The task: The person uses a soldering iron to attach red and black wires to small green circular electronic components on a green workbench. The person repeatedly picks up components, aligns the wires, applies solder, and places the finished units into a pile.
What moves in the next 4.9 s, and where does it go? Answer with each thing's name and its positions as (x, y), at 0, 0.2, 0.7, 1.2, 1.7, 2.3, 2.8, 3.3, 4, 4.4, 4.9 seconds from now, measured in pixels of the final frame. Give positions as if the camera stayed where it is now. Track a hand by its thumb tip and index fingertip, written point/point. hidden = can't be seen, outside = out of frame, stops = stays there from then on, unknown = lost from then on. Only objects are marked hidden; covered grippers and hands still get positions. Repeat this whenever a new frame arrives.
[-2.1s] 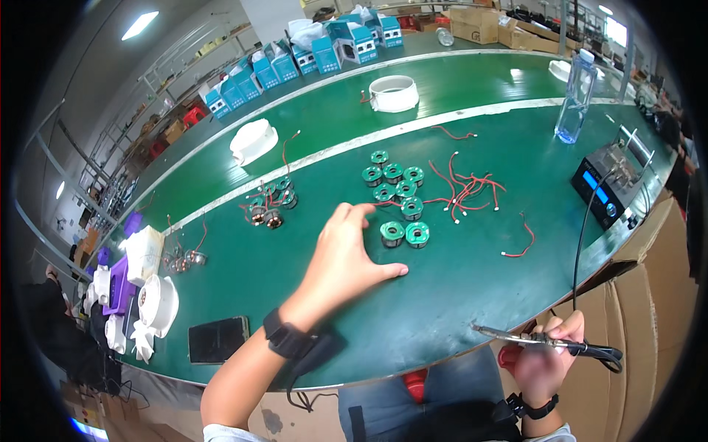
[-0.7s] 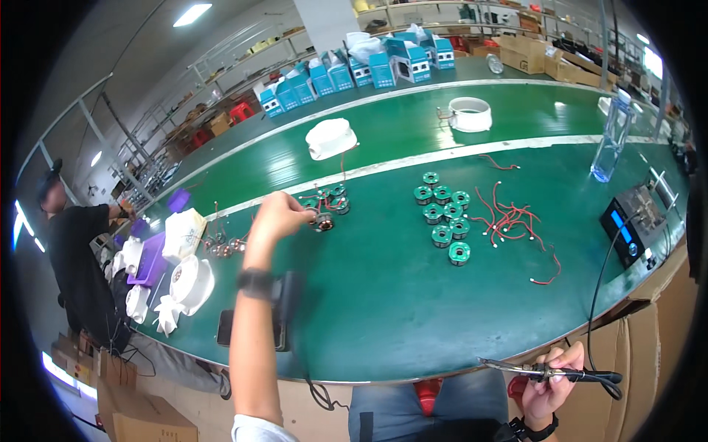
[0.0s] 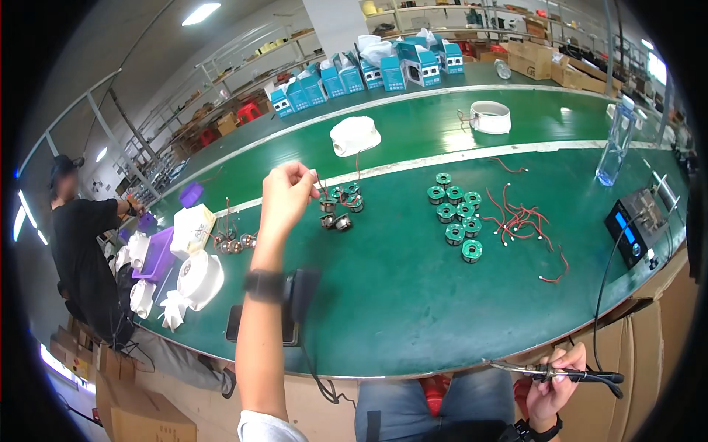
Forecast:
soldering iron: (555, 372) (564, 370) (553, 352) (511, 339) (499, 334) (496, 336) (495, 338) (495, 339) (494, 342) (496, 342) (563, 323)
green circular coil component: (343, 223) (373, 223) (436, 317) stops
red and black wire: (323, 190) (361, 199) (402, 305) (397, 309) (396, 305) (396, 305) (395, 305) (399, 310) (410, 312) (411, 308) (408, 277)
left hand: (314, 172)/(315, 183) (345, 185)/(346, 197) (390, 315)/(392, 322) (382, 323)/(388, 324) (381, 321)/(386, 319) (384, 321)/(388, 321) (384, 322)/(388, 320) (387, 324)/(389, 322) (399, 321)/(398, 324) (399, 314)/(396, 319) (399, 267)/(389, 279)
right hand: (561, 368)/(561, 364) (571, 366)/(571, 362) (569, 354)/(570, 348) (516, 333)/(522, 330) (503, 336)/(513, 328) (501, 338)/(512, 330) (501, 340)/(510, 331) (499, 342)/(510, 331) (497, 344)/(508, 333) (498, 344)/(509, 333) (583, 333)/(586, 326)

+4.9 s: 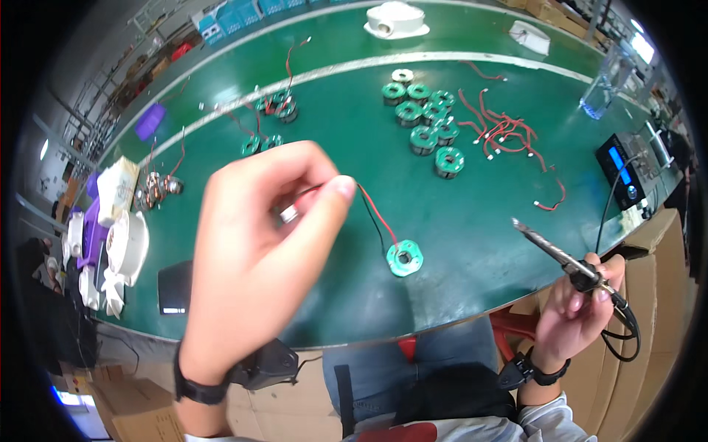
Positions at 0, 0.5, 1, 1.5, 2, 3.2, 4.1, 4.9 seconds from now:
soldering iron: (575, 269) (596, 305) (578, 296) (578, 303) (577, 293) (540, 300) (528, 297) (521, 297)
green circular coil component: (404, 257) (404, 257) (404, 257) (409, 151) stops
green circular coil component: (250, 147) (250, 147) (250, 147) (250, 147) (250, 147) (396, 261) (367, 264) (368, 249)
red and black wire: (228, 115) (228, 115) (228, 115) (228, 115) (228, 115) (416, 231) (299, 262) (324, 254)
left hand: (350, 185)/(334, 207) (455, 156)/(432, 118) (398, 280)/(384, 250) (417, 171)/(399, 131) (246, 155)/(232, 140) (360, 249)/(349, 230) (315, 246)/(315, 243) (317, 252)/(315, 248)
right hand: (603, 285)/(601, 276) (611, 310)/(607, 302) (596, 303)/(592, 295) (591, 306)/(589, 300) (595, 303)/(593, 290) (539, 299)/(546, 290) (535, 307)/(544, 283) (518, 305)/(536, 284)

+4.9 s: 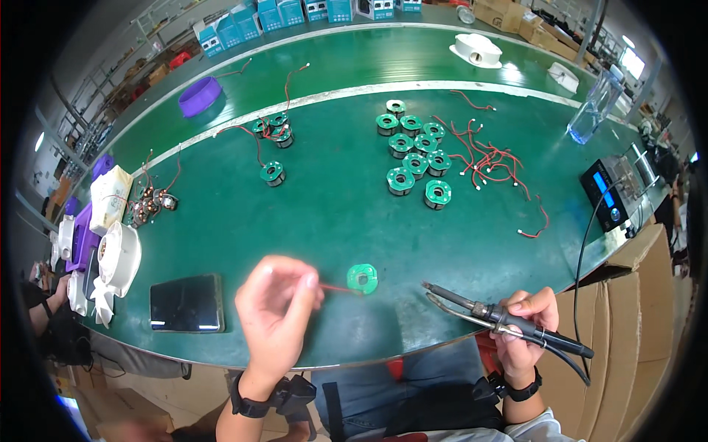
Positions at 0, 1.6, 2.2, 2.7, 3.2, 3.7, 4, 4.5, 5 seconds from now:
soldering iron: (504, 319) (502, 301) (500, 310) (506, 308) (496, 311) (478, 302) (458, 312) (474, 274) (523, 242)
green circular coil component: (362, 278) (352, 278) (357, 278) (357, 278) (354, 279) (343, 279) (340, 281) (325, 275) (389, 303)
red and black wire: (327, 287) (309, 287) (319, 285) (318, 285) (315, 286) (310, 273) (292, 271) (282, 267) (397, 257)
left hand: (312, 278)/(310, 274) (292, 278)/(289, 276) (292, 276)/(289, 276) (294, 276)/(291, 276) (297, 278)/(294, 275) (308, 274)/(309, 263) (297, 271)/(302, 259) (300, 276)/(291, 245) (379, 317)/(387, 282)
right hand: (501, 327)/(518, 307) (528, 331)/(540, 311) (514, 341)/(535, 315) (508, 337)/(525, 299) (494, 330)/(518, 305) (477, 316)/(496, 290) (457, 322)/(477, 296) (477, 291)/(500, 260) (532, 272)/(542, 256)

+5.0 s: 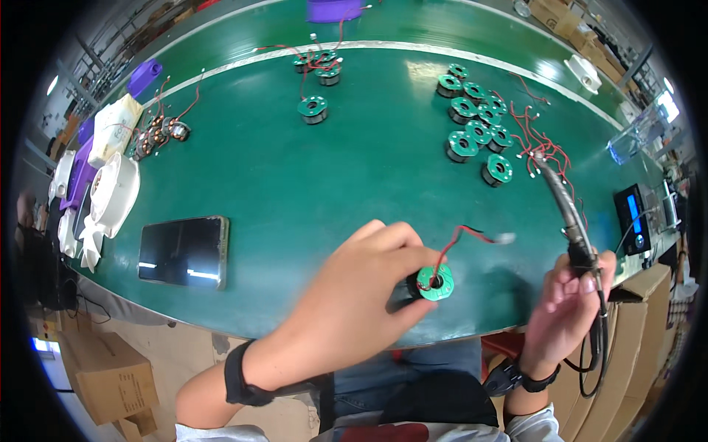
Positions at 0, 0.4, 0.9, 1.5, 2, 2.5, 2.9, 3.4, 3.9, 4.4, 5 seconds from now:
soldering iron: (579, 243) (528, 241) (503, 248) (527, 334) (520, 335) (518, 335) (518, 335) (603, 323) (587, 339) (576, 339) (563, 339)
green circular coil component: (434, 282) (451, 277) (442, 272) (454, 279) (461, 163) stops
red and black wire: (459, 230) (461, 240) (414, 273) (403, 313) (402, 323) (408, 326) (410, 327) (460, 179) (505, 131) stops
left hand: (418, 295)/(435, 257) (444, 275)/(443, 262) (395, 281)/(390, 282) (405, 312)/(411, 303) (411, 315)/(409, 305) (413, 319)/(413, 308) (416, 320)/(415, 310) (496, 229)/(487, 204) (436, 254)/(419, 187) (448, 216)/(432, 140) (324, 132)/(304, 120)
right hand: (585, 276)/(590, 262) (521, 261)/(545, 243) (495, 256)/(516, 242) (540, 347)/(552, 328) (530, 347)/(546, 328) (529, 347)/(546, 329) (531, 349)/(547, 329) (618, 342)/(615, 332) (600, 351)/(596, 345) (587, 347)/(585, 340) (576, 348)/(574, 338)

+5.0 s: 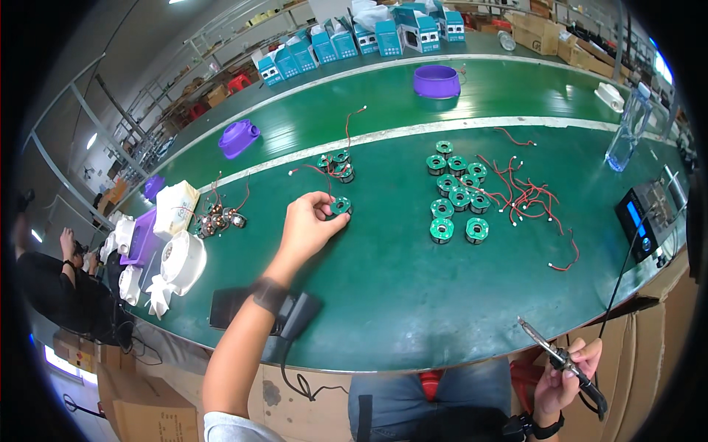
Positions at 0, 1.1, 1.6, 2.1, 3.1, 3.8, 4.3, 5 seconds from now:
soldering iron: (562, 360) (514, 362) (504, 356) (464, 292) (509, 320) (500, 353) (492, 355) (517, 350)
green circular coil component: (341, 207) (432, 319) (427, 319) (425, 317) (432, 321) (424, 317) stops
red and black wire: (320, 170) (413, 311) (391, 313) (403, 324) (379, 330) (371, 308) (371, 307) (365, 310)
left hand: (347, 219)/(332, 211) (409, 319)/(413, 297) (388, 317)/(394, 305) (390, 328)/(396, 321) (368, 339)/(365, 334) (366, 311)/(360, 307) (368, 309)/(362, 307) (362, 309)/(355, 307)
right hand: (572, 366)/(577, 357) (518, 368)/(542, 355) (511, 363)/(529, 351) (462, 303)/(482, 288) (517, 341)/(539, 319) (505, 360)/(524, 342) (496, 364)/(522, 346) (523, 361)/(541, 344)

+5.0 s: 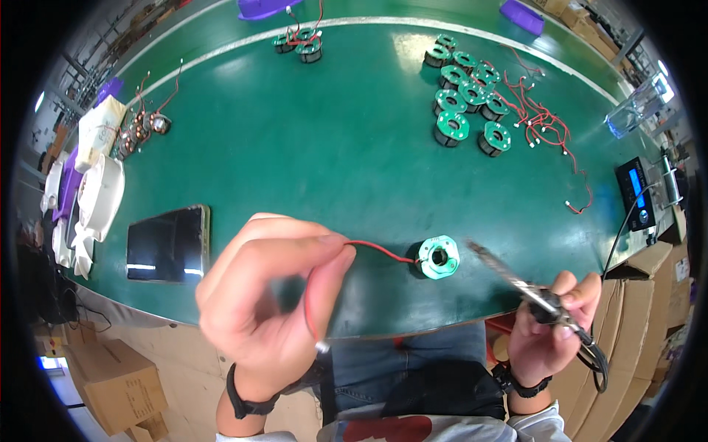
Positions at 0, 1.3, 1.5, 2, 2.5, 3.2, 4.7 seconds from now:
soldering iron: (548, 306) (585, 318) (582, 316) (583, 323) (580, 318) (574, 318) (574, 324)
green circular coil component: (438, 256) (420, 256) (436, 200) (478, 155) stops
green circular coil component: (284, 43) (284, 43) (284, 43) (284, 43) (274, 58) (248, 104) (450, 233)
red and black wire: hidden hidden hidden hidden (295, 48) (257, 56) (381, 200)
left hand: (341, 241)/(332, 239) (404, 279)/(399, 243) (423, 220)/(416, 192) (437, 186)/(403, 51) (290, 74)/(294, 51) (259, 33)/(272, 31) (432, 259)/(442, 210)
right hand: (566, 324)/(570, 301) (597, 334)/(593, 325) (595, 329)/(591, 320) (593, 335)/(589, 326) (591, 329)/(590, 320) (585, 330)/(584, 321) (585, 344)/(586, 324)

